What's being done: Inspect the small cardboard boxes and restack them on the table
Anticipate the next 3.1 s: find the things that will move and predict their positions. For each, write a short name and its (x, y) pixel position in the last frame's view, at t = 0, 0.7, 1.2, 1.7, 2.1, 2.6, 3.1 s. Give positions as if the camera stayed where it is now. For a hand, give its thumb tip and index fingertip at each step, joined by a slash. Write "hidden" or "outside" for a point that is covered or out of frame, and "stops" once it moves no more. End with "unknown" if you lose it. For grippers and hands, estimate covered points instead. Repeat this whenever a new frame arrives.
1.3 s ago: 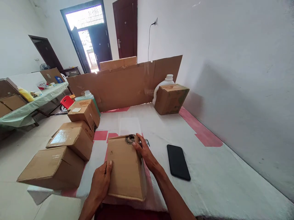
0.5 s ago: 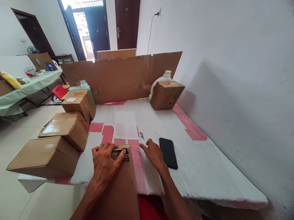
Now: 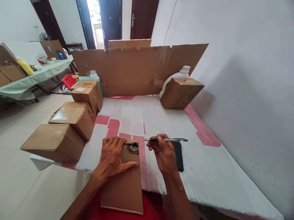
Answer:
cardboard box with a dark scribbled corner: (123, 178) (122, 175) (125, 172) (124, 174) (126, 176) (110, 195) (112, 194)
black and clear pen: (166, 140) (171, 137) (153, 141) (153, 148) stops
black smartphone: (178, 156) (178, 156) (178, 156) (174, 150) (177, 162) (135, 186) (138, 181)
left hand: (137, 163)/(126, 144) (137, 161)/(126, 143) (136, 160)/(125, 143) (135, 160)/(125, 143) (138, 167)/(128, 145) (118, 151)/(127, 152) (121, 152)/(125, 151)
right hand: (156, 136)/(154, 140) (158, 135)/(156, 140) (151, 146)/(154, 149) (167, 148)/(177, 152) (174, 158)/(166, 151) (142, 162)/(121, 169) (146, 163)/(126, 165)

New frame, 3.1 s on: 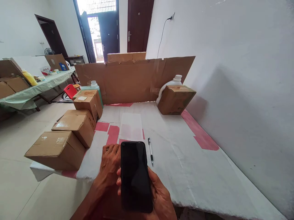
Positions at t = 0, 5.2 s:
cardboard box with a dark scribbled corner: (113, 199) (182, 111)
taped cardboard box with a torn corner: (56, 151) (71, 155)
black smartphone: (136, 176) (171, 162)
left hand: (121, 156)/(125, 156) (59, 177)/(60, 170)
right hand: (144, 164)/(126, 166) (86, 174)/(89, 154)

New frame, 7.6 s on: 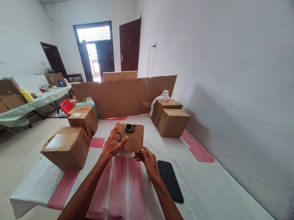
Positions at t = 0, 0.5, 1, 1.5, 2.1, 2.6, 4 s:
taped cardboard box with a torn corner: (130, 138) (127, 149) (124, 166) (123, 168) (123, 172) stops
black and clear pen: (143, 165) (143, 165) (146, 165) (171, 162) (148, 163) (154, 163) (143, 169)
black smartphone: (170, 180) (170, 180) (170, 180) (170, 180) (170, 180) (170, 180) (165, 191)
left hand: (127, 136)/(122, 125) (123, 140)/(118, 127) (120, 155)/(117, 143) (121, 162)/(115, 145) (123, 165)/(117, 147) (124, 167)/(119, 148) (121, 166)/(116, 149)
right hand: (142, 147)/(137, 149) (141, 160)/(135, 161) (147, 175)/(148, 177) (153, 154)/(152, 155) (131, 158)/(131, 162) (138, 153)/(138, 157) (162, 184)/(162, 184)

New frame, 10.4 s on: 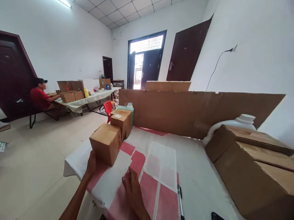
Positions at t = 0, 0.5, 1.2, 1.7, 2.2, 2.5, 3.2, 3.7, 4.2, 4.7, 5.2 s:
small cardboard box with shiny tape and a corner hole: (106, 144) (122, 156) (130, 160) (136, 166) (148, 174) (143, 175) (143, 175) (145, 179) (146, 180) stops
black and clear pen: (181, 202) (181, 202) (181, 202) (181, 202) (181, 202) (181, 202) (180, 197) (183, 183) (183, 186) (182, 199) (181, 206)
black smartphone: (217, 217) (217, 217) (217, 217) (217, 217) (217, 217) (217, 217) (217, 217) (217, 217) (217, 217) (217, 217) outside
left hand: (94, 148)/(98, 146) (115, 187)/(117, 185) (112, 173)/(116, 168) (116, 165)/(120, 160) (146, 159)/(142, 147) (149, 160)/(146, 152) (141, 151)/(143, 156) (141, 154)/(146, 156) stops
right hand: (125, 176)/(128, 167) (140, 167)/(143, 160) (148, 174)/(143, 168) (156, 170)/(152, 164) (161, 191)/(160, 182) (153, 180)/(156, 165) (175, 197)/(184, 215) (170, 175)/(165, 169) (168, 179)/(162, 178) (180, 206)/(181, 213) outside

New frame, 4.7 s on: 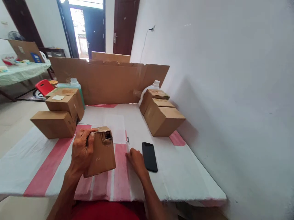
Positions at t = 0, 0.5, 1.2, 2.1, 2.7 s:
small cardboard box with shiny tape and a corner hole: (100, 152) (100, 153) (99, 154) (91, 146) (97, 152)
black smartphone: (149, 156) (149, 156) (130, 160) (99, 169) (123, 158)
right hand: (128, 151)/(129, 154) (145, 158)/(154, 157) (137, 157)/(127, 154) (117, 154)/(98, 158) (136, 146)/(117, 148)

